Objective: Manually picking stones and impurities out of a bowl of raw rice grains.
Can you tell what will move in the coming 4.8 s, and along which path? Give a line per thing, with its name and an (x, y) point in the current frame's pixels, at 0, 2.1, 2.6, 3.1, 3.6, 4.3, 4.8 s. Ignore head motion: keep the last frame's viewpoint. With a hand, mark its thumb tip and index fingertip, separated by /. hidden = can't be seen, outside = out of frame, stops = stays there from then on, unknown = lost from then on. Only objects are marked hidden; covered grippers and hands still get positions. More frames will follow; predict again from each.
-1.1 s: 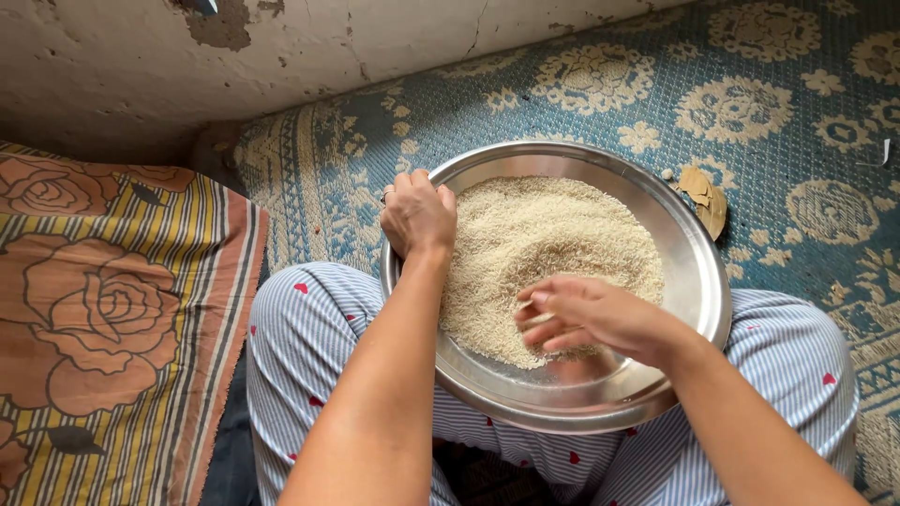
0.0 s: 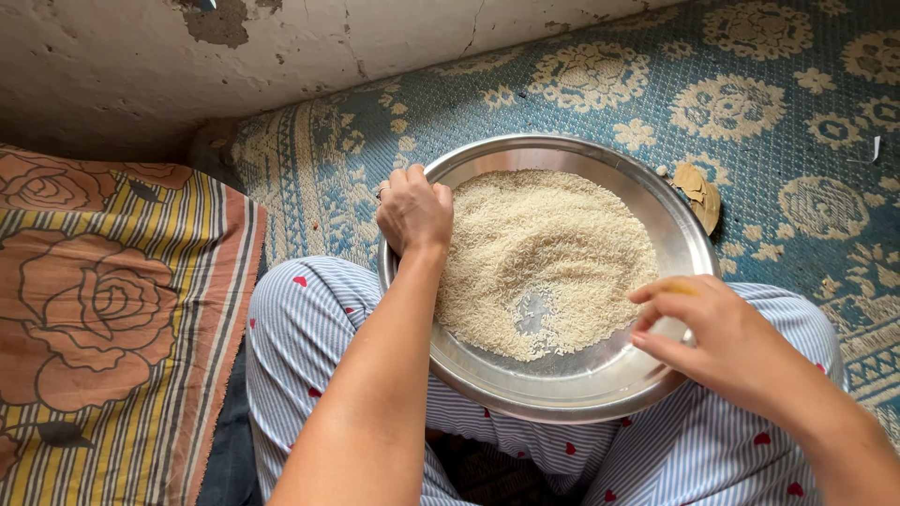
steel bowl of raw rice: (550, 277) (560, 272) (557, 269) (536, 263) (524, 200) (518, 178) (509, 178)
left hand: (431, 184)/(420, 181) (451, 171)/(422, 171) (436, 173)/(419, 167) (428, 170)/(411, 165) (428, 131)/(409, 122) (491, 175)/(480, 152) (523, 191)/(523, 215)

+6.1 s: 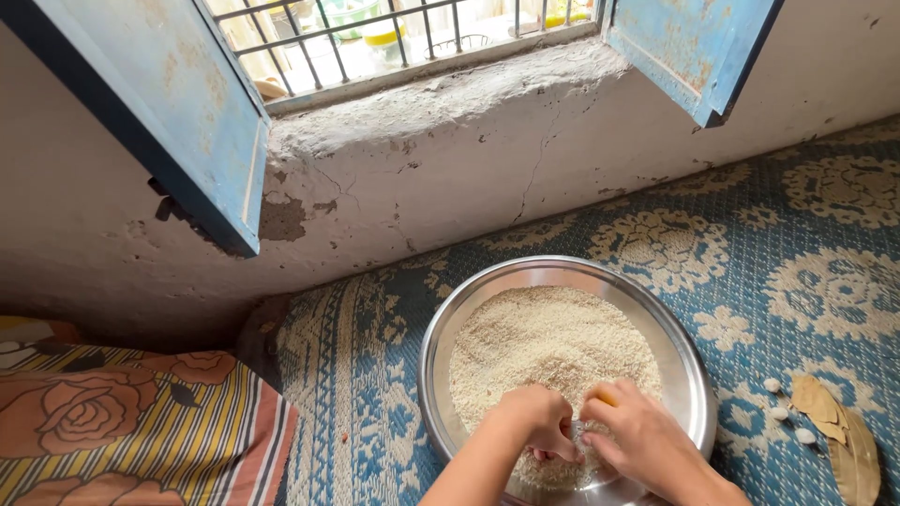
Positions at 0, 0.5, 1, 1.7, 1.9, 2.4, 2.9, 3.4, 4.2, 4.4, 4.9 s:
left hand: (575, 464)/(557, 451) (575, 459)/(559, 438) (581, 439)/(560, 420) (573, 427)/(556, 413) (573, 426)/(556, 409) (532, 386)/(534, 362) (549, 391)/(516, 338) (623, 440)/(585, 374) (595, 383)/(578, 336) (574, 387)/(574, 368) (610, 419)/(604, 421)
right hand: (586, 440)/(585, 418) (593, 450)/(595, 434) (589, 453)/(604, 438) (599, 441)/(605, 431) (597, 440)/(603, 428) (616, 427)/(614, 401) (659, 394)/(684, 358) (634, 421)/(640, 379) (610, 406)/(613, 366) (586, 435)/(583, 390) (654, 372)/(655, 346)

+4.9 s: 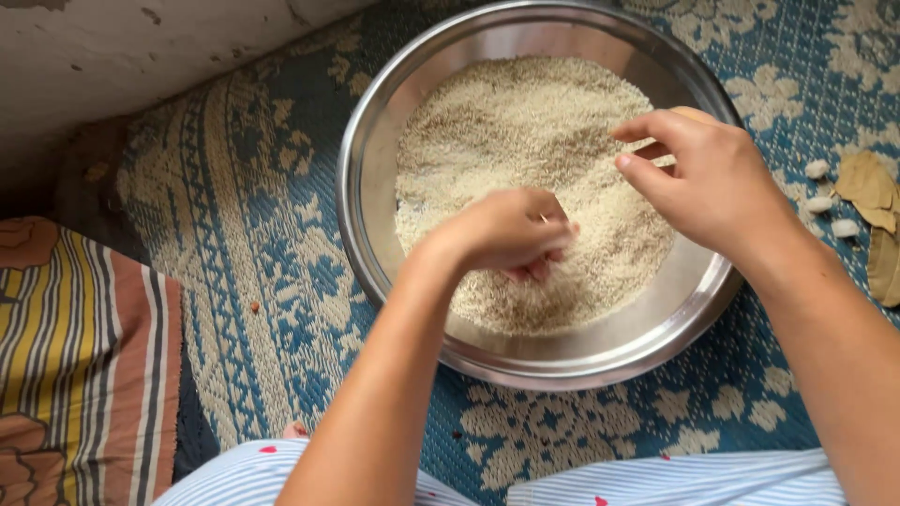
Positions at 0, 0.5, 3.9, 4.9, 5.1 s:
left hand: (568, 224)/(559, 231) (571, 230)/(559, 251) (505, 186)/(508, 193) (486, 192)/(485, 177) (495, 217)/(496, 211)
right hand: (618, 161)/(619, 134) (619, 163)/(646, 162) (671, 74)/(651, 72) (518, 217)/(509, 195) (540, 236)/(538, 218)

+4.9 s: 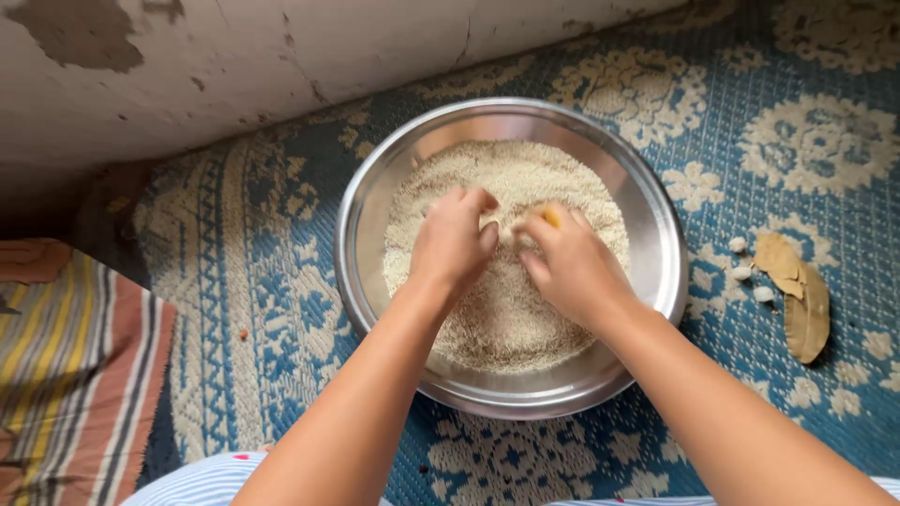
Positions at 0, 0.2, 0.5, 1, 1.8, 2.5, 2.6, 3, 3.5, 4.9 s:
steel bowl of raw rice: (512, 257) (512, 257) (512, 257) (510, 254) (512, 255) (539, 252) stops
left hand: (491, 227)/(491, 212) (499, 256)/(499, 250) (506, 286)/(496, 267) (521, 293)/(496, 265) (511, 326)/(501, 269) (508, 278)/(500, 257) (506, 268)/(500, 261) (501, 274)/(491, 282) (530, 302)/(538, 290) (514, 312)/(529, 287)
right hand: (525, 257)/(517, 233) (547, 279)/(545, 260) (588, 265)/(585, 256) (631, 259)/(655, 218) (624, 269)/(639, 230) (560, 276)/(553, 274) (581, 261)/(568, 256) (594, 249)/(580, 243) (556, 328)/(560, 300) (553, 319)/(564, 295)

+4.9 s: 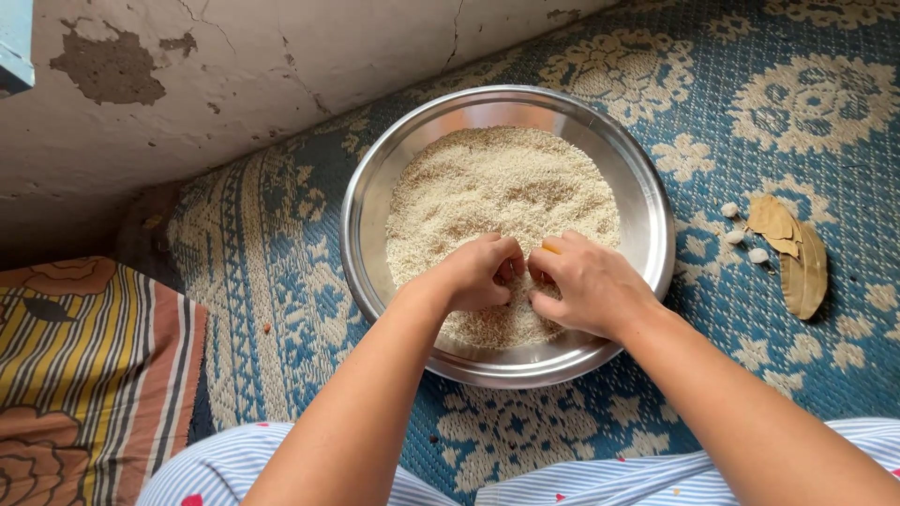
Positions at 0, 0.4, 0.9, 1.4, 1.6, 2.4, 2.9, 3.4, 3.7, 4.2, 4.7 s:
left hand: (503, 295)/(515, 271) (502, 300)/(514, 268) (500, 299)/(510, 274) (504, 288)/(508, 270) (502, 273)/(503, 262) (450, 245)/(457, 228) (444, 246)/(439, 207) stops
right hand: (533, 298)/(543, 275) (530, 298)/(525, 276) (533, 304)/(531, 294) (535, 302)/(537, 303) (529, 306)/(524, 301) (503, 300)/(510, 300) (506, 298)/(512, 299) (518, 277)/(513, 279) (519, 281)/(519, 279) (510, 292)/(512, 286) (509, 289)/(515, 289)

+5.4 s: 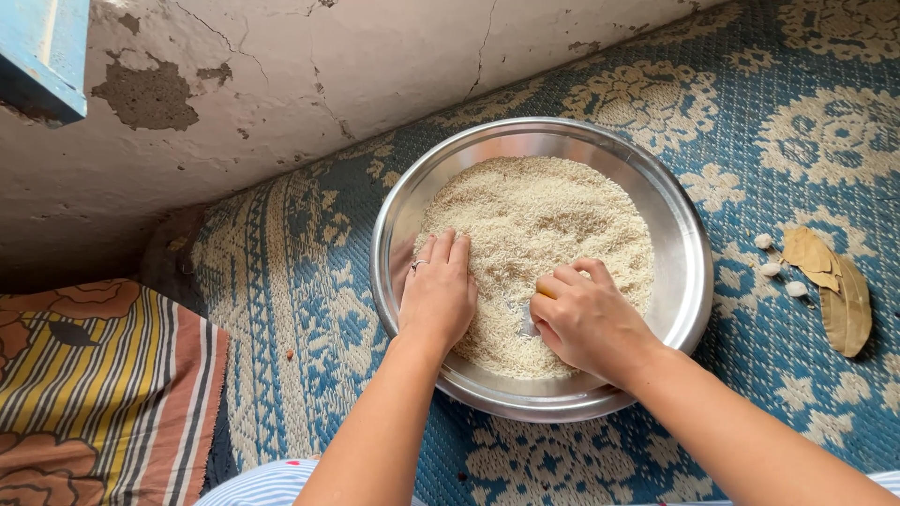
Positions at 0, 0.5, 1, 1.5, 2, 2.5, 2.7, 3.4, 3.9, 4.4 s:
left hand: (466, 277)/(462, 237) (466, 277)/(461, 238) (467, 279)/(463, 238) (468, 282)/(466, 242) (470, 282)/(467, 241) (510, 270)/(508, 259) (536, 306)/(533, 327) (549, 281)/(549, 298) (561, 268)/(567, 269) (527, 306)/(533, 298)
right hand: (539, 322)/(543, 323) (536, 323)/(543, 325) (539, 314)/(545, 316) (752, 231)/(759, 241) (757, 238)/(770, 237) (665, 249)/(698, 235) (667, 250)/(697, 236) (666, 253)/(695, 244) stops

